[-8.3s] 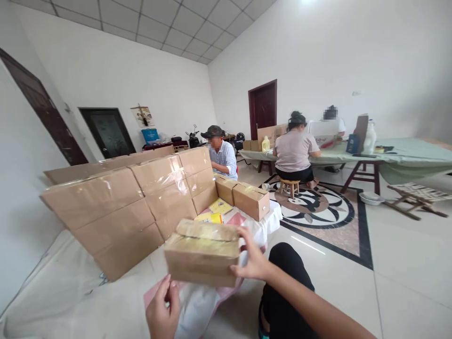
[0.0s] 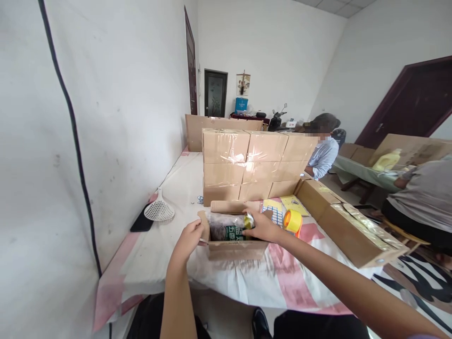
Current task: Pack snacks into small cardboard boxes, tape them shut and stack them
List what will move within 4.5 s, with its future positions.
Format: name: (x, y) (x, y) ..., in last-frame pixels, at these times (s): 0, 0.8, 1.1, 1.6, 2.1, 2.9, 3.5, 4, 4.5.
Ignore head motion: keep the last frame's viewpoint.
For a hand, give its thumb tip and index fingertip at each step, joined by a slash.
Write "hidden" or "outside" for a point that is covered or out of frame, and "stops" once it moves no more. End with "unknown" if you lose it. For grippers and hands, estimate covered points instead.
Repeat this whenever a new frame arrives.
small cardboard box: (233, 234) (237, 235) (237, 232) (241, 235) (238, 235) (241, 241) (238, 239) (239, 233) (240, 223)
left hand: (207, 228)/(207, 229) (208, 227)/(209, 224) (208, 218)/(208, 211) (219, 236)/(220, 221) (220, 230)/(216, 212) (233, 221)/(239, 214) (242, 246)/(242, 224) (244, 236)/(248, 216) (273, 232)/(271, 231)

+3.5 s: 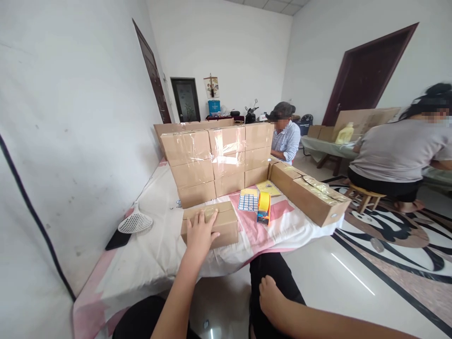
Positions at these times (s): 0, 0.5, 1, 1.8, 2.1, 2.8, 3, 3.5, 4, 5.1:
small cardboard box: (210, 226) (212, 221) (211, 212) stops
tape dispenser with yellow roll: (264, 207) (265, 207) (263, 206) (260, 206) (264, 208) (289, 201) (273, 199) (267, 205) stops
strip of clear tape: hidden hidden hidden (264, 222) (266, 233) (208, 226) (211, 225) (220, 220) (222, 216) (208, 200)
left hand: (215, 232)/(213, 212) (217, 222)/(219, 204) (238, 212)/(239, 211) (264, 220)/(262, 229) (265, 231)/(262, 240) (211, 225)/(212, 229) (208, 223)/(208, 225) (212, 223)/(212, 222) (200, 220)/(198, 216) (207, 214)/(206, 202)
right hand: (267, 301)/(265, 300) (269, 200)/(267, 201) unknown

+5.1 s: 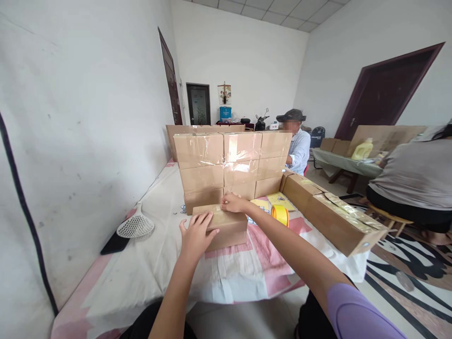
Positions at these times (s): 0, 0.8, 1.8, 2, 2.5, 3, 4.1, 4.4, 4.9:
small cardboard box: (220, 226) (220, 228) (449, 296) (403, 270) (390, 263) (373, 247) (353, 231) (353, 229) (349, 229)
left hand: (215, 227)/(215, 213) (214, 230)/(225, 223) (218, 244)/(225, 230) (218, 244)/(225, 232) (224, 247)/(226, 237) (222, 249)/(225, 241) (228, 253)/(229, 247) stops

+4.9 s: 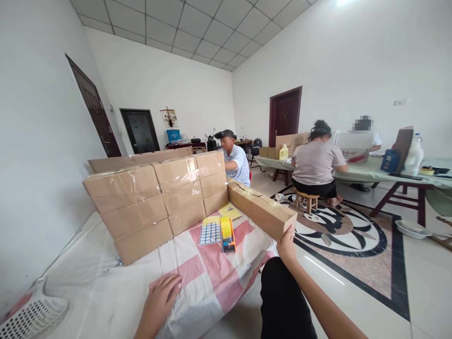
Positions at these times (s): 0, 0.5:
right hand: (278, 240)/(293, 226) (270, 243)/(278, 225)

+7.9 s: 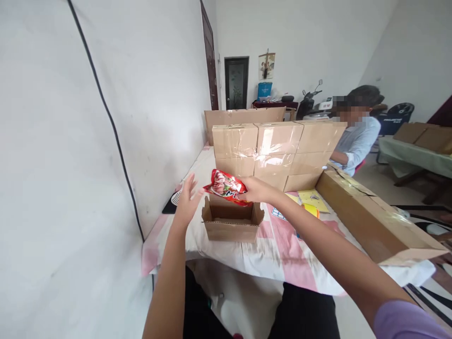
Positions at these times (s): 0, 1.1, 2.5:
red snack bag: (227, 187) (233, 210) hidden
tape dispenser with yellow roll: (309, 213) (309, 213) (308, 225)
left hand: (206, 190)/(200, 176) (213, 219)/(215, 210) (244, 216)/(240, 210)
right hand: (237, 199)/(230, 191) (260, 203)/(255, 198) (305, 225)/(307, 221)

